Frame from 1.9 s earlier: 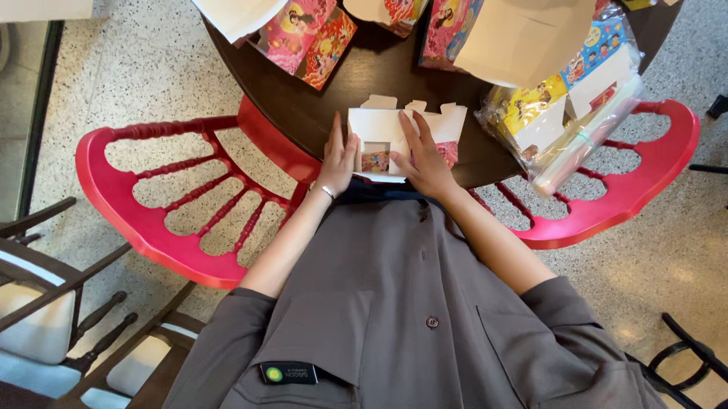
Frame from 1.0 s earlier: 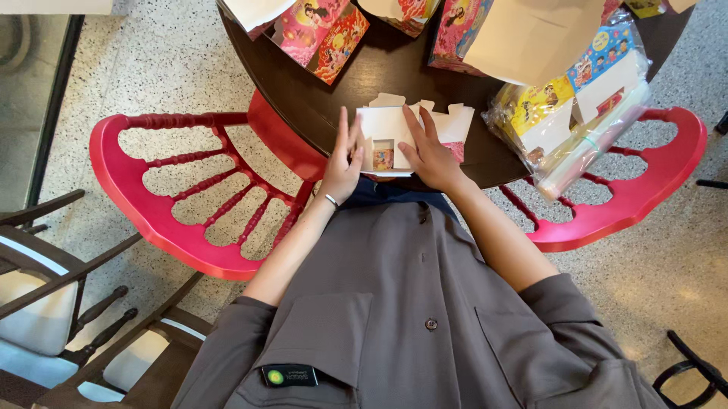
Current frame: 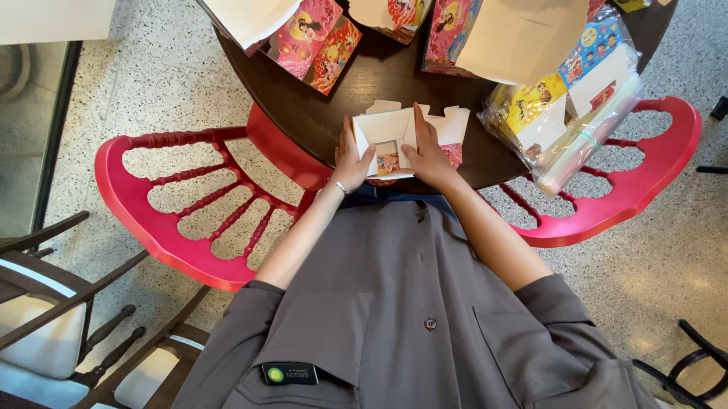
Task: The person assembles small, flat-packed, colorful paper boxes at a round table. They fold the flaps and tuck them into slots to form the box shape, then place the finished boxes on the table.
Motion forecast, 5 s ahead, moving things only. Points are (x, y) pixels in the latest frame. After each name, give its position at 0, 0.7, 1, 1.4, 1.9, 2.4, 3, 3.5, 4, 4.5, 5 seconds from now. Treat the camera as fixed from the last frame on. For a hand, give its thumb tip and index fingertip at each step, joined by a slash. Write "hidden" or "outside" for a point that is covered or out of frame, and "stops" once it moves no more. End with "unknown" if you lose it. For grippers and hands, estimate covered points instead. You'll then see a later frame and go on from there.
colorful cartoon paper box: (384, 142) (382, 142) (387, 136) (391, 136) (387, 134) (392, 135) (391, 138) (399, 130) (387, 175) (396, 158) (408, 172)
left hand: (374, 146)/(344, 116) (371, 173)/(373, 169) (375, 157)/(373, 151) (375, 147)/(373, 165) (376, 140)/(351, 132) (381, 140)/(356, 117) (382, 147)/(358, 115) (390, 151)/(357, 122) (371, 155)/(371, 139) (371, 138)/(374, 130) (376, 148)/(386, 149)
right hand: (405, 149)/(419, 105) (403, 170)/(403, 167) (409, 152)/(410, 157) (404, 156)/(403, 160) (402, 150)/(409, 162) (401, 138)/(427, 142) (407, 148)/(424, 121) (419, 135)/(432, 113) (401, 164)/(399, 141) (426, 155)/(427, 122) (434, 158)/(433, 132)

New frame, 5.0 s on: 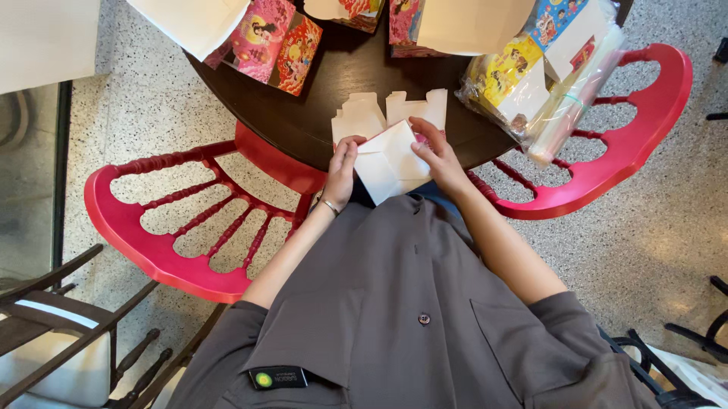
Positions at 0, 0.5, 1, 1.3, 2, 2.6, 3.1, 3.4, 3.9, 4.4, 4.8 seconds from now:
colorful cartoon paper box: (390, 162) (389, 165) (380, 164) (377, 172) outside outside hidden hidden hidden hidden hidden
colorful cartoon paper box: (396, 114) (396, 114) (396, 114) (396, 114) (396, 114) (396, 114) (396, 114) (384, 128) (381, 140) (386, 149) (394, 139)
left hand: (354, 144)/(366, 143) (368, 144)/(370, 136) (348, 139)/(344, 124) (331, 147)/(323, 128) (264, 114)/(241, 37) (50, 37)/(60, 24) (298, 116)/(309, 119) (371, 174)/(370, 122) (359, 175)/(368, 130) (346, 136)/(309, 109) (363, 149)/(348, 124)
right hand: (412, 145)/(410, 118) (406, 148)/(409, 117) (435, 128)/(414, 112) (414, 147)/(397, 135) (434, 28)/outside outside (408, 8)/(395, 7) (402, 144)/(404, 120) (402, 176)/(402, 143) (424, 147)/(421, 144) (449, 117)/(447, 128)

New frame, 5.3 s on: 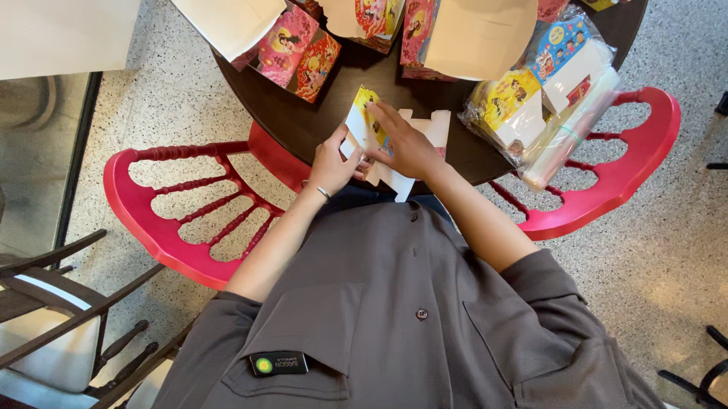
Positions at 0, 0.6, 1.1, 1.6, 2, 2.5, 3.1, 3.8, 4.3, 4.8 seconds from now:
colorful cartoon paper box: (374, 139) (364, 134) (371, 135) (387, 155) (389, 168) (375, 193) (395, 136) (395, 167) stops
left hand: (360, 150)/(354, 129) (354, 141)/(359, 138) (345, 131)/(348, 119) (351, 144)/(341, 120) (358, 152)/(355, 136) (341, 194)/(357, 187) (383, 199)/(371, 152) (367, 156)/(370, 152) (366, 160)/(372, 156) (383, 180)/(381, 141)
right hand: (368, 156)/(372, 104) (355, 148)/(344, 101) (390, 119)/(372, 88) (421, 147)/(402, 118) (424, 170)/(407, 148) (419, 198)/(405, 200) (393, 154)/(417, 121) (418, 152)/(416, 149) (422, 157)/(409, 149) (410, 149)/(410, 130)

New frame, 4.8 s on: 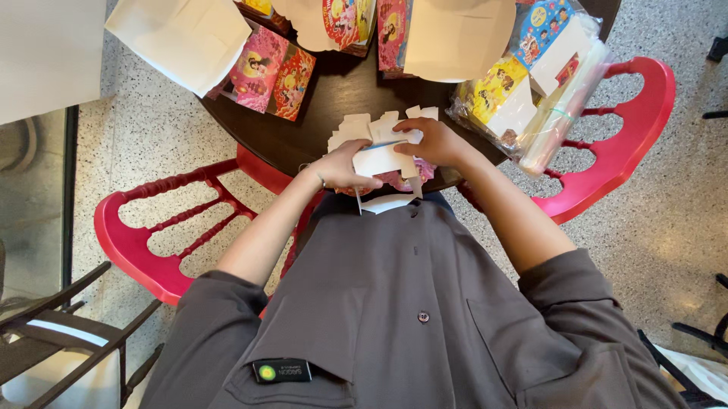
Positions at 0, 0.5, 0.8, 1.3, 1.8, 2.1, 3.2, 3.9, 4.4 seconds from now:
colorful cartoon paper box: (383, 168) (384, 169) (386, 165) (378, 166) (367, 159) (368, 166) (365, 159) (371, 156) (371, 155)
left hand: (375, 185)/(369, 144) (372, 161)/(367, 145) (373, 150)/(375, 148) (345, 185)/(326, 145) (357, 162)/(323, 133) (363, 172)/(328, 136) (361, 158)/(325, 129) (361, 168)/(330, 126) (358, 157)/(331, 126)
right hand: (399, 152)/(397, 131) (391, 158)/(388, 139) (392, 147)/(390, 140) (417, 159)/(412, 146) (399, 147)/(401, 145) (389, 175)/(398, 166) (379, 173)/(396, 165) (390, 153)/(401, 131) (387, 149)/(398, 118)

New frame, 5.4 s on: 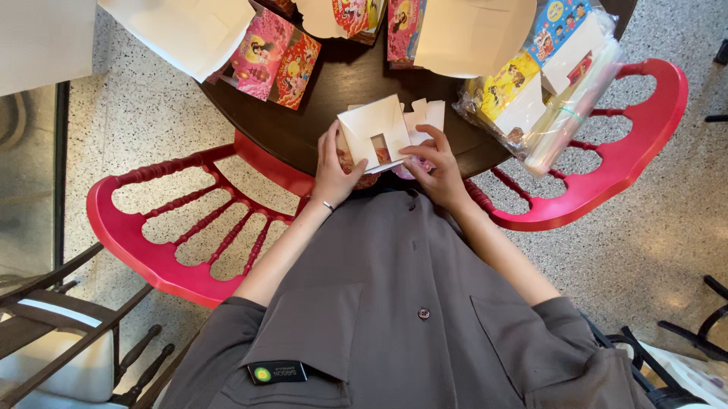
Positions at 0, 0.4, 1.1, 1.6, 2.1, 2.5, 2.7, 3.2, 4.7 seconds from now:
colorful cartoon paper box: (374, 135) (371, 133) (377, 137) (374, 137) (380, 152) (381, 160) (382, 144) (385, 157) outside
left hand: (362, 164)/(334, 126) (363, 152)/(361, 164) (371, 142)/(337, 126) (369, 154)/(325, 118) (361, 149)/(345, 140) (373, 139)/(364, 114) (372, 125)/(362, 98) (364, 136)/(364, 124) (145, 105)/(27, 30)
right hand: (405, 164)/(403, 153) (394, 151)/(395, 157) (394, 146)/(402, 157) (398, 143)/(407, 137) (415, 137)/(427, 124) (406, 179)/(414, 156) (406, 157)/(420, 127) (405, 148)/(417, 114) outside

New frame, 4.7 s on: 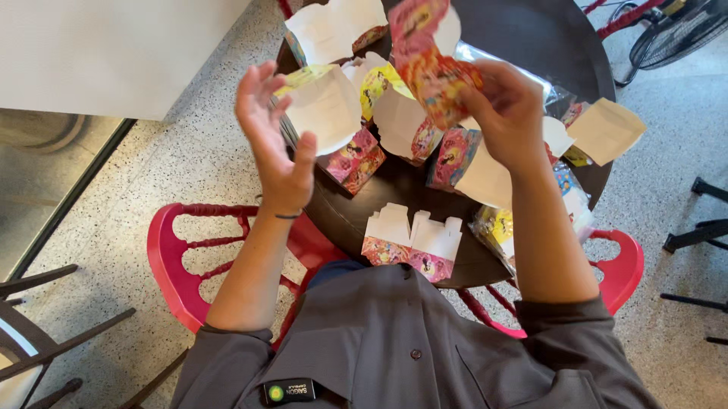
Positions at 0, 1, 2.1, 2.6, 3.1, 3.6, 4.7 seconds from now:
colorful cartoon paper box: (411, 242) (411, 242) (404, 244) (406, 225) (392, 228) (410, 231) (425, 253)
left hand: (310, 136)/(258, 83) (262, 165)/(266, 167) (390, 252)/(394, 219) (391, 248)/(397, 240) (381, 226)/(385, 229) (382, 226)/(394, 208) (394, 258)/(392, 254)
right hand: (461, 94)/(461, 74) (463, 92)/(460, 93) (422, 261)/(420, 253) (439, 240)/(434, 240) (410, 236)/(424, 214) (432, 228)/(428, 190) (458, 270)/(451, 258)

